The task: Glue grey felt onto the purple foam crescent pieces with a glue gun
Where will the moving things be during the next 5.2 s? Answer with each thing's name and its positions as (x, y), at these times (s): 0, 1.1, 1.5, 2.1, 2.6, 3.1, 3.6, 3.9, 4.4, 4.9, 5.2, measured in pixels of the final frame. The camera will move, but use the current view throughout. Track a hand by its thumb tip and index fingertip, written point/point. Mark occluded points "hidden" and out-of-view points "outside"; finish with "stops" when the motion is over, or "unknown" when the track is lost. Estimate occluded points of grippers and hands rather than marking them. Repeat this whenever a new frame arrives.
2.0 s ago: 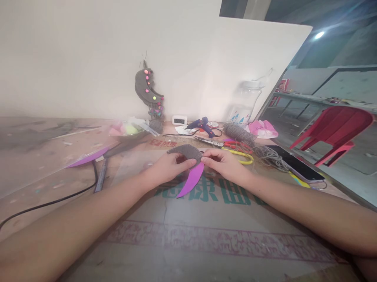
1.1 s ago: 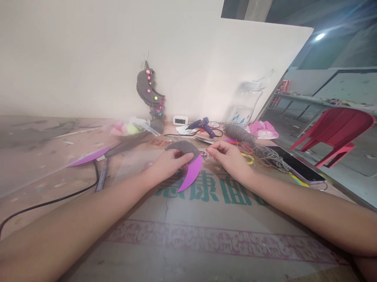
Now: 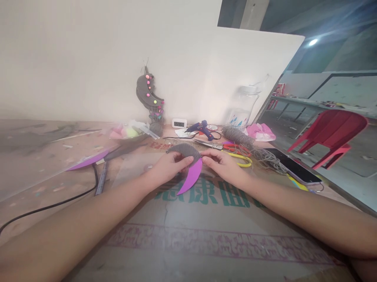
purple foam crescent half covered in grey: (196, 161) (196, 163) (197, 163) (197, 163) (198, 163) (197, 163) (197, 164) (198, 166) stops
left hand: (194, 158)/(185, 167) (194, 161)/(187, 169) (194, 161)/(188, 169) (197, 163)/(186, 170) (196, 163)/(188, 171) (194, 159)/(187, 169) (194, 161)/(190, 168) (196, 164)/(188, 172) (196, 166)/(190, 173) (195, 168)/(190, 174) (195, 167)/(187, 173)
right hand: (202, 158)/(197, 157) (202, 160)/(201, 163) (203, 158)/(203, 165) (200, 161)/(205, 169) (201, 161)/(206, 169) (201, 161)/(206, 169) (201, 161)/(204, 168) (200, 163)/(200, 167) (201, 163)/(205, 172) stops

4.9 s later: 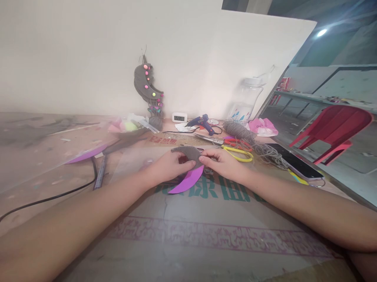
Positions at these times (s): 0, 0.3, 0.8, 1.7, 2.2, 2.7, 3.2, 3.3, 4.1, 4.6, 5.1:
left hand: (195, 162)/(190, 168) (196, 161)/(187, 168) (193, 160)/(190, 167) (190, 162)/(190, 167) (190, 163)/(190, 167) (193, 160)/(191, 166) (188, 163)/(189, 167) (188, 161)/(188, 166) (193, 155)/(191, 157) (195, 157)/(192, 162) (191, 147)/(187, 160)
right hand: (200, 158)/(203, 166) (202, 155)/(206, 165) (202, 153)/(206, 162) (202, 153)/(207, 162) (202, 153)/(206, 162) (203, 152)/(208, 160) (202, 152)/(207, 161) (203, 152)/(208, 161) stops

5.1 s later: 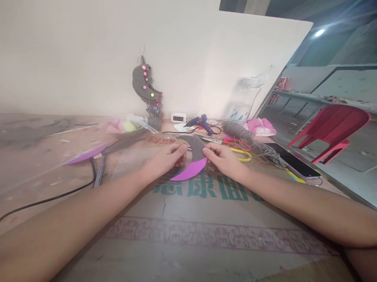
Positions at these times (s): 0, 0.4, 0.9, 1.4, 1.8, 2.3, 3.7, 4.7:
purple foam crescent half covered in grey: (199, 157) (199, 156) (198, 155) (197, 160) (193, 156) (192, 154) (189, 145) (189, 148)
dark blue glue gun: (200, 121) (200, 121) (200, 121) (200, 121) (200, 121) (200, 121) (200, 121) (215, 114)
left hand: (189, 147)/(185, 160) (193, 155)/(191, 162) (190, 150)/(186, 159) (193, 154)/(188, 162) (190, 149)/(183, 159) (188, 147)/(182, 156) (184, 143)/(181, 153) (185, 144)/(181, 153)
right hand: (203, 150)/(206, 158) (203, 149)/(207, 157) (204, 149)/(206, 157) (202, 151)/(206, 161) (201, 153)/(203, 158) (200, 156)/(199, 153) (214, 138)/(211, 138) (208, 122)/(212, 128)

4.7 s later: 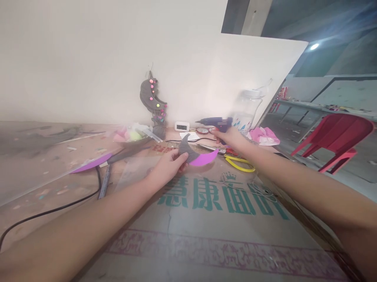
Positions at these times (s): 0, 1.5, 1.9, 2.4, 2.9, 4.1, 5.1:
dark blue glue gun: (219, 124) (222, 167) (222, 168) (221, 167) (222, 166) (225, 161) (226, 157)
right hand: (212, 132)/(215, 138) (213, 174)/(214, 167) (212, 175)/(218, 172) (212, 174)/(218, 171) (213, 173)/(216, 167) (216, 167)/(220, 162) (217, 163)/(220, 156)

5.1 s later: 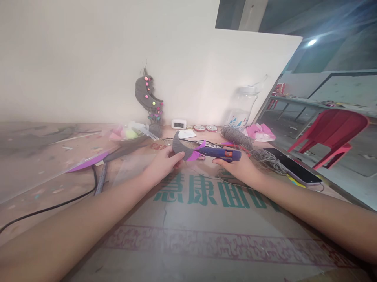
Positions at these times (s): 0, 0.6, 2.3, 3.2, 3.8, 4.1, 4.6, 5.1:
purple foam crescent half covered in grey: (187, 153) (187, 151) (186, 145) (179, 141) (191, 151) (192, 156) (196, 162) (196, 163)
dark blue glue gun: (221, 154) (228, 149) (202, 128) stops
left hand: (186, 153)/(181, 159) (184, 152)/(180, 157) (183, 150)/(182, 155) (177, 146)/(177, 153) (186, 151)/(183, 159) (187, 154)/(186, 155) (194, 169)/(194, 159) (196, 170)/(194, 161)
right hand: (213, 160)/(216, 153) (218, 155)/(219, 153) (211, 146)/(207, 152) (225, 154)/(224, 147) (197, 180)/(197, 182) (201, 175)/(197, 174) (209, 157)/(208, 166) (211, 151)/(210, 155)

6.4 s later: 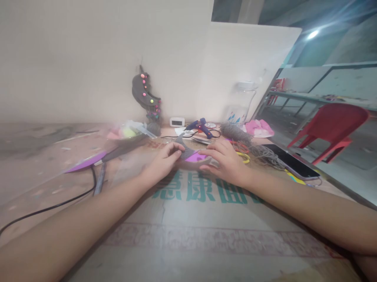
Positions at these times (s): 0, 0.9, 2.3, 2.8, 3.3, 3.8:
purple foam crescent half covered in grey: (189, 156) (190, 157) (192, 160) (191, 157) (193, 160) (196, 162)
left hand: (182, 152)/(183, 152) (184, 154)/(185, 153) (186, 156)/(188, 155) (183, 154)/(184, 152) (183, 154)/(186, 154) (185, 156)/(188, 158)
right hand: (203, 167)/(200, 155) (204, 167)/(199, 159) (205, 166)/(204, 166) (206, 179)/(204, 178) (216, 142)/(208, 141) (208, 151)/(200, 154)

